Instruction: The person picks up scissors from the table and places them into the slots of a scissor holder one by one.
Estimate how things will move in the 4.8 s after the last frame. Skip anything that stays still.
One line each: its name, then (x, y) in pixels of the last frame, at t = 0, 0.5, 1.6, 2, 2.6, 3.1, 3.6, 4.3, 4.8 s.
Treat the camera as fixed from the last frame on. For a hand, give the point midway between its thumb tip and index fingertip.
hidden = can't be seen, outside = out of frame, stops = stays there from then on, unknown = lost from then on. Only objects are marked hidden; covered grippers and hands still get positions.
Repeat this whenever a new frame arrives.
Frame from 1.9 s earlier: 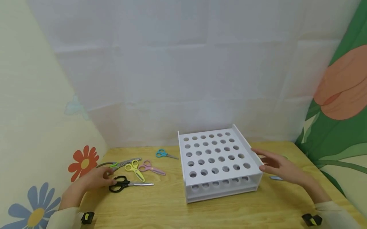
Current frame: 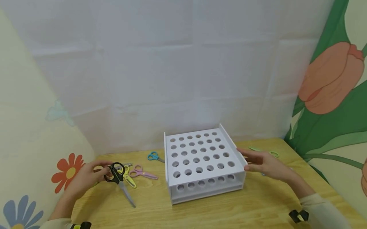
black-handled scissors: (119, 179) (124, 179) (130, 177) (133, 172) (136, 163) (140, 149) (142, 141) (159, 141) (167, 147)
left hand: (105, 166) (111, 162) (123, 162) (126, 160) (128, 150) (127, 135) (126, 127) (147, 128) (159, 135)

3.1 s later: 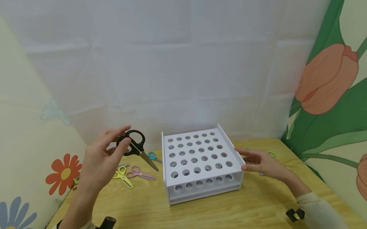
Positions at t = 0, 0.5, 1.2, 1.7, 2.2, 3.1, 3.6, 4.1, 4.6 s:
black-handled scissors: (137, 149) (139, 141) (157, 141) (166, 147) (171, 156) (172, 155) (175, 159) stops
left hand: (124, 134) (124, 126) (145, 128) (156, 135) (166, 147) (166, 150) (168, 155) (169, 155) (141, 142)

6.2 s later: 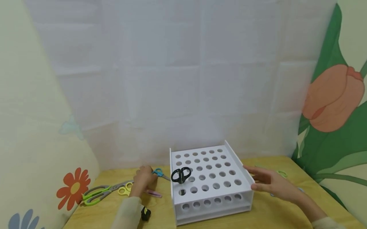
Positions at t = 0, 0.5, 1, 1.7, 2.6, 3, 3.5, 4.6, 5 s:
small teal scissors: (161, 174) (159, 174) (161, 171) (162, 167) (159, 160) (158, 153) (158, 143) (177, 154) (180, 158)
left hand: (147, 177) (147, 176) (147, 171) (152, 161) (151, 153) (149, 147) (146, 137) (165, 149) (168, 154)

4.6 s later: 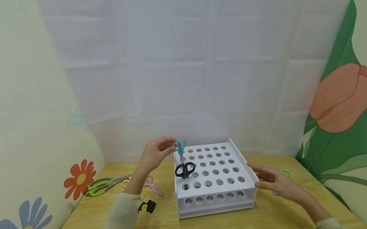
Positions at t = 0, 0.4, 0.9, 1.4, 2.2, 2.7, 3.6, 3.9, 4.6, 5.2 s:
small teal scissors: (181, 150) (183, 154) (185, 160) stops
left hand: (170, 144) (172, 149) (176, 157) (176, 157) (177, 157) (175, 158) (176, 161) (176, 159) (155, 164) (140, 178)

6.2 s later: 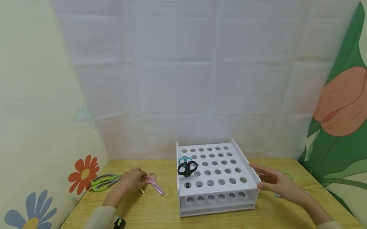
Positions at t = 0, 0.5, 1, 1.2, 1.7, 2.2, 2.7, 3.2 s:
pink and purple scissors: (153, 182) (155, 182) (159, 182) (161, 182) (161, 182) (160, 180) (161, 173) (171, 180)
left hand: (142, 181) (142, 180) (147, 176) (148, 175) (149, 172) (150, 167) (151, 164) (150, 158)

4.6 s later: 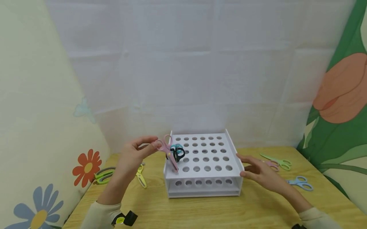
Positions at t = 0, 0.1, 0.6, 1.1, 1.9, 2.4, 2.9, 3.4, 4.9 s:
pink and purple scissors: (168, 150) (168, 150) (172, 157) (175, 165) stops
left hand: (152, 142) (153, 143) (160, 152) (165, 164) (163, 165) (162, 162) (149, 153) (141, 154) (133, 171)

